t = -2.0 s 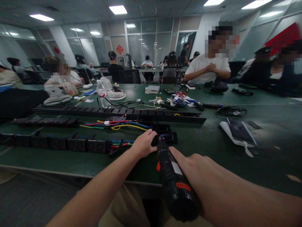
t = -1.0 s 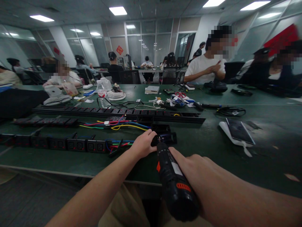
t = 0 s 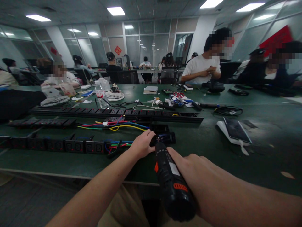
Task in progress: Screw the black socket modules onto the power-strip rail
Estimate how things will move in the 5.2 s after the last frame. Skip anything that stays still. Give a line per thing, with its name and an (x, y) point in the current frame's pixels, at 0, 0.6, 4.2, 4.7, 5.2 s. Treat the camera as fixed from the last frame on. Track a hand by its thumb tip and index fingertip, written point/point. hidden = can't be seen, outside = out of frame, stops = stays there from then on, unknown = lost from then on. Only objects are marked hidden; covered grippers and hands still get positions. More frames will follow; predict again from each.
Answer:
black and orange cordless drill: (172, 181) (171, 182) (205, 157) stops
right hand: (189, 198)/(169, 162) (186, 196)/(169, 163) (199, 157)/(193, 155) (200, 157)/(195, 154) unknown

